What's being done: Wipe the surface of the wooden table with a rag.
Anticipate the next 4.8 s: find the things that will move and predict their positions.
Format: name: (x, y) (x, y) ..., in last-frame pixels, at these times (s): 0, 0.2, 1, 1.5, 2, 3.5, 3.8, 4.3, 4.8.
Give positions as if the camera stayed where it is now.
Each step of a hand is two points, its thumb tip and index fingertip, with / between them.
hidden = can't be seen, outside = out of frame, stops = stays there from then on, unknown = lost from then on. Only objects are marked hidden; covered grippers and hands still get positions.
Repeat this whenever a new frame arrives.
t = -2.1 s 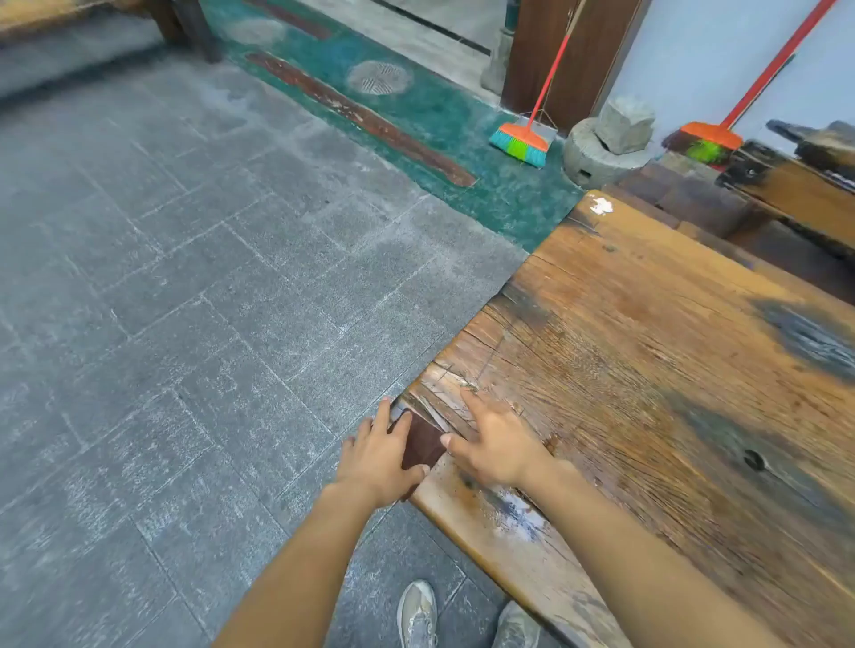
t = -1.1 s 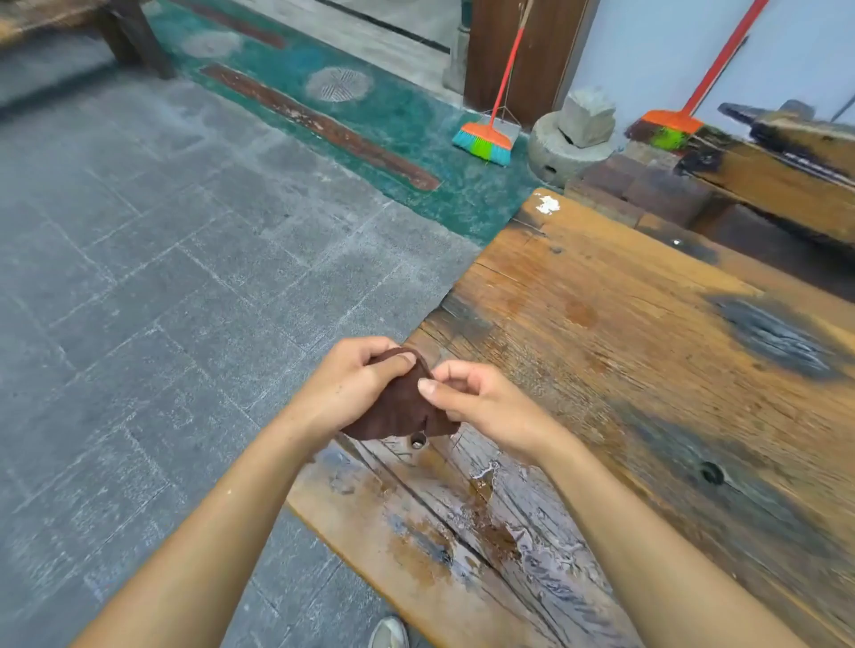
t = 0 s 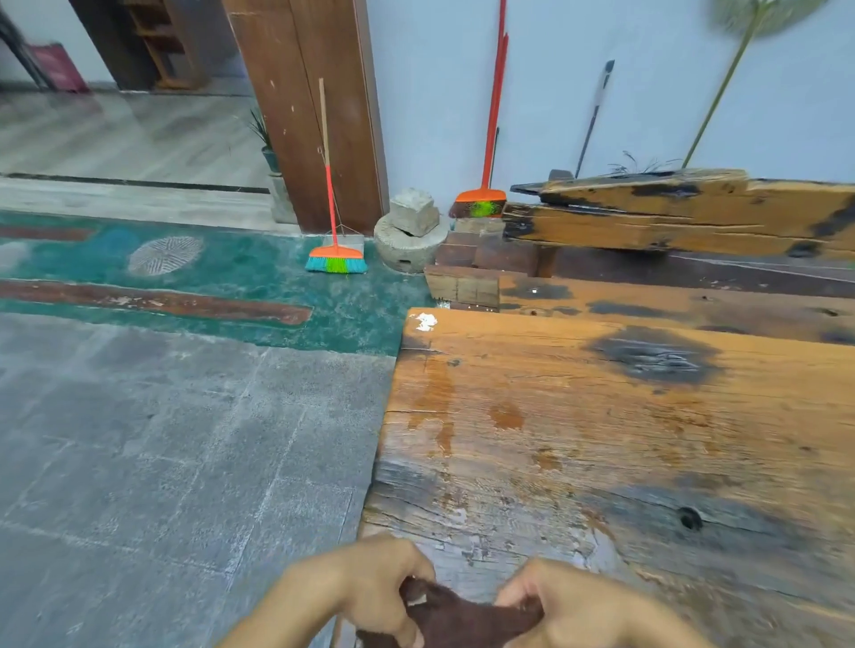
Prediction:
brown rag: (461, 624) (462, 550) (497, 446) (514, 451) (520, 445) (577, 473) (540, 454) (521, 374) (496, 467)
left hand: (420, 633)/(411, 601) (426, 544)/(419, 535) (494, 429)/(487, 436) (497, 443)/(466, 407) (438, 426)/(443, 394) (570, 440)/(565, 421) (513, 417)/(488, 391) (423, 499)/(396, 480) (438, 534)/(425, 449)
right hand: (474, 620)/(480, 626) (477, 553)/(474, 555) (510, 428)/(493, 435) (553, 405)/(535, 407) (610, 393)/(600, 380) (627, 421)/(584, 426) (542, 429)/(520, 435) (486, 382)/(505, 355) (470, 506)/(476, 456)

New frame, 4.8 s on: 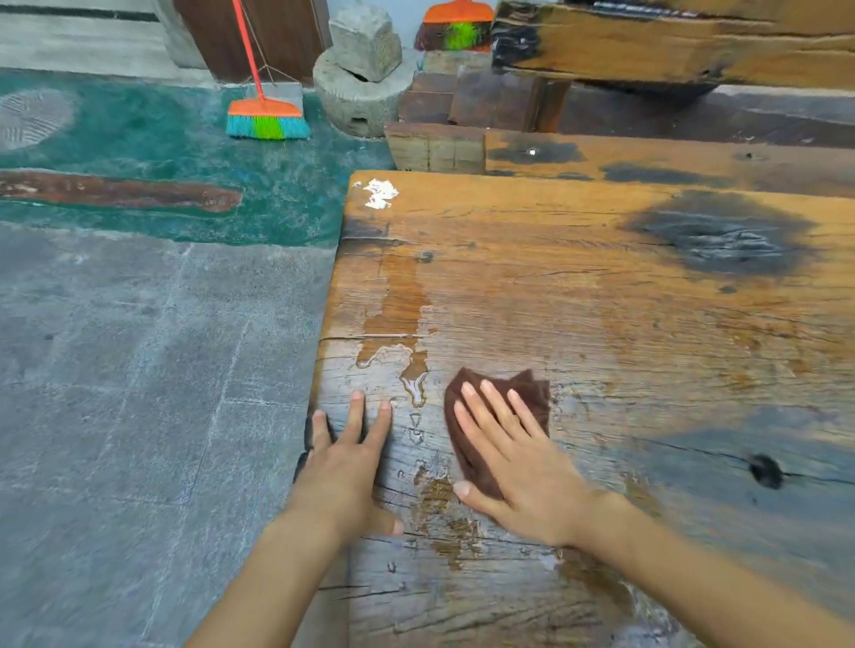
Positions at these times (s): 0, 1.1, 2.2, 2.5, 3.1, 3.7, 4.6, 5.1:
brown rag: (494, 421) (500, 498) (522, 325) (458, 183) (379, 321) (453, 549) (456, 214) (416, 389)
left hand: (407, 525)/(384, 397) (410, 520)/(378, 397) (367, 496)/(389, 430) (389, 505)/(387, 430) (377, 460)/(373, 380) (332, 518)/(338, 474) (346, 484)/(344, 477) (349, 471)/(348, 475)
right hand: (456, 483)/(463, 403) (482, 548)/(460, 494) (488, 359)/(492, 309) (420, 196)/(428, 167) (384, 369)/(347, 332) (469, 589)/(424, 575) (417, 235)/(426, 198) (420, 457)/(382, 405)

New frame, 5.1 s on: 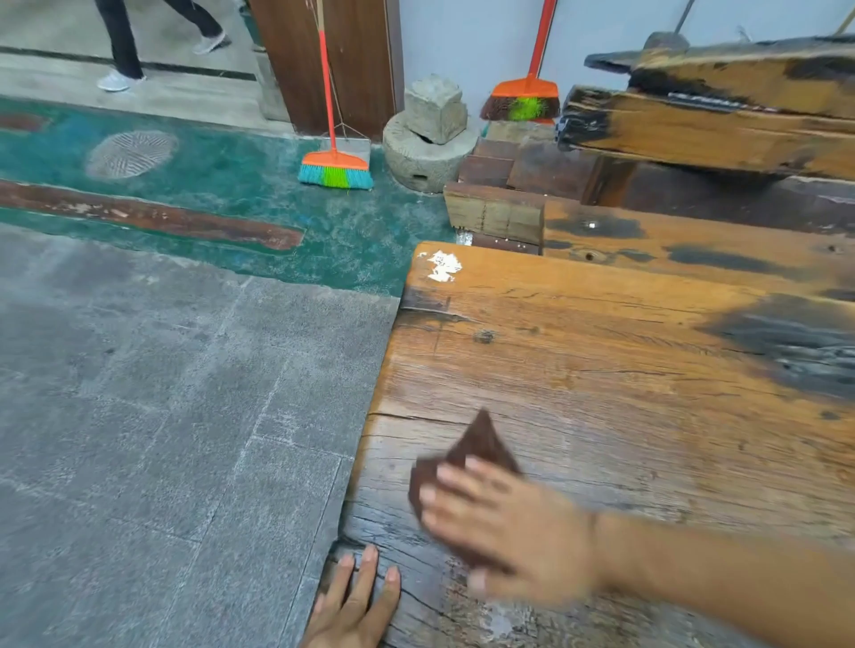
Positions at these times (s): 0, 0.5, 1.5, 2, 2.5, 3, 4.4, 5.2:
brown rag: (465, 488) (484, 571) outside outside outside outside outside outside
left hand: (387, 583)/(382, 579) outside/(405, 566) outside/(394, 633) outside outside outside outside outside
right hand: (463, 571)/(427, 501) outside/(445, 592) outside outside outside outside outside outside

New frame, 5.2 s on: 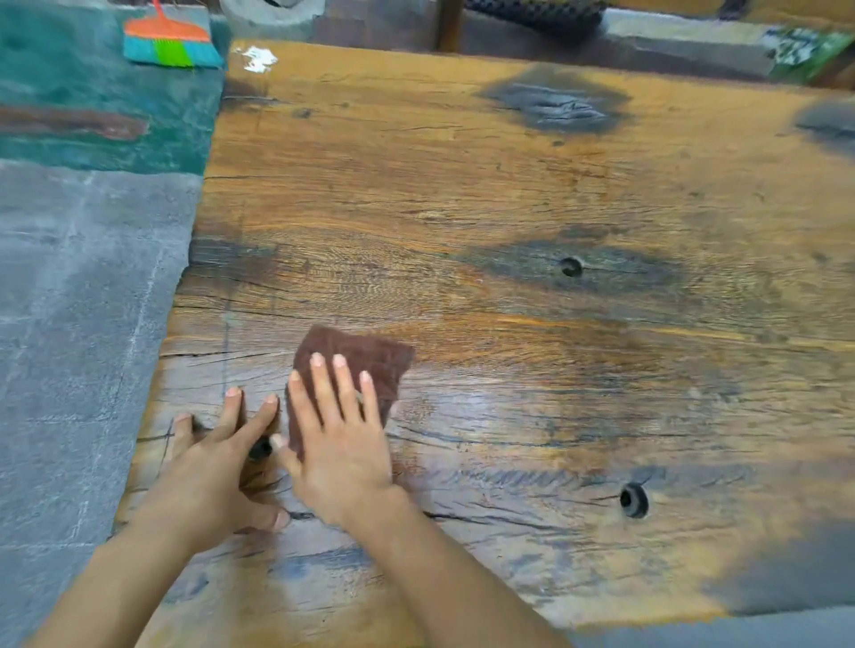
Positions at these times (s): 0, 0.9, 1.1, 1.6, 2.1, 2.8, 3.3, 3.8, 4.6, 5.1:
brown rag: (347, 381) (708, 335) (561, 294) (289, 313) (676, 220) (615, 180) (373, 184) (460, 133) (674, 158) (410, 113)
left hand: (294, 518)/(268, 390) (293, 400)/(312, 348) (241, 423)/(273, 385) (249, 398)/(245, 373) (448, 319)/(421, 281) (504, 299)/(463, 219) unknown
right hand: (284, 439)/(303, 375) (657, 334)/(685, 313) (510, 311)/(533, 272) (266, 365)/(258, 308) (644, 234)/(651, 208) (568, 190)/(590, 159) (334, 214)/(337, 174) (431, 156)/(434, 123) (629, 165)/(648, 155) (366, 145)/(373, 104)

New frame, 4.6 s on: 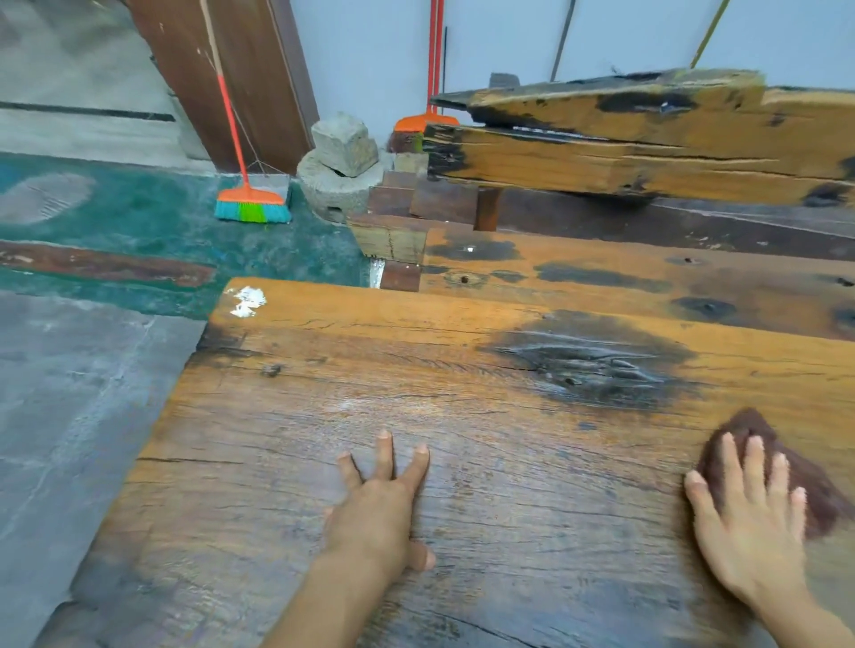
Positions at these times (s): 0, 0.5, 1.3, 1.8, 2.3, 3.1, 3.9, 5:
brown rag: (768, 478) (390, 384) (590, 407) outside (714, 458) (779, 349) outside outside
left hand: (429, 551)/(422, 439) (312, 509)/(316, 453) (454, 508)/(439, 464) (603, 561)/(588, 494) (691, 558)/(675, 479) (727, 572)/(694, 449) (744, 574)/(697, 451) outside
right hand: (694, 479)/(725, 446) (329, 427)/(348, 370) (547, 432)/(553, 384) outside (698, 508)/(673, 450) (730, 351)/(741, 315) outside outside/(832, 588)

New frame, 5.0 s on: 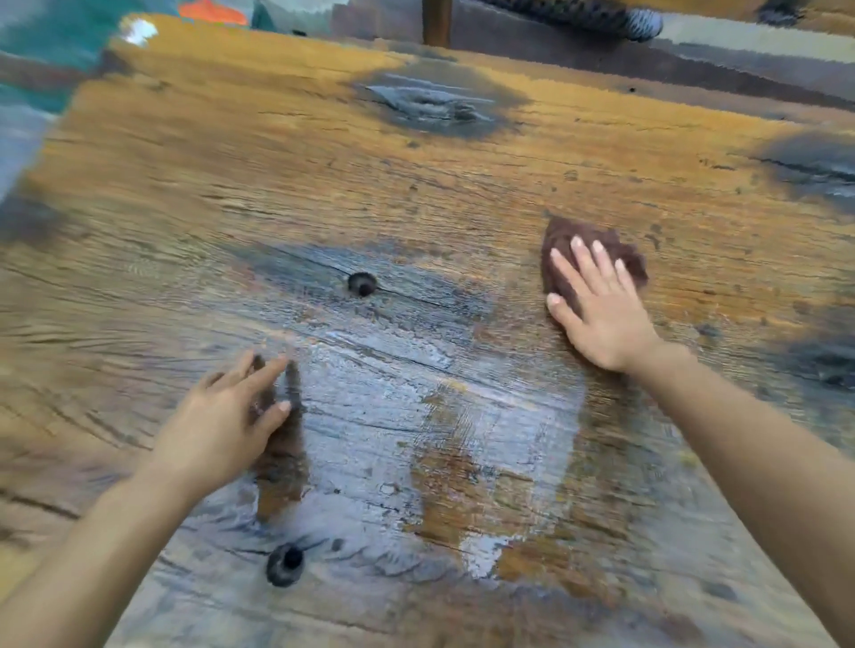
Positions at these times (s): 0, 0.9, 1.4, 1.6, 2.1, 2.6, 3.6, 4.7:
brown rag: (590, 265) (396, 398) (411, 462) (349, 591) (613, 394) (447, 645) (520, 501) (628, 387)
left hand: (286, 407)/(286, 360) (212, 453)/(261, 377) (214, 451)/(261, 377) (219, 453)/(261, 380) (381, 510)/(400, 431) outside/(399, 517) outside/(403, 526) outside/(616, 485)
right hand: (552, 295)/(557, 253) (390, 461)/(372, 405) (377, 558)/(366, 487) outside/(316, 633) (551, 427)/(570, 376) outside (477, 554)/(483, 483) (578, 426)/(582, 369)

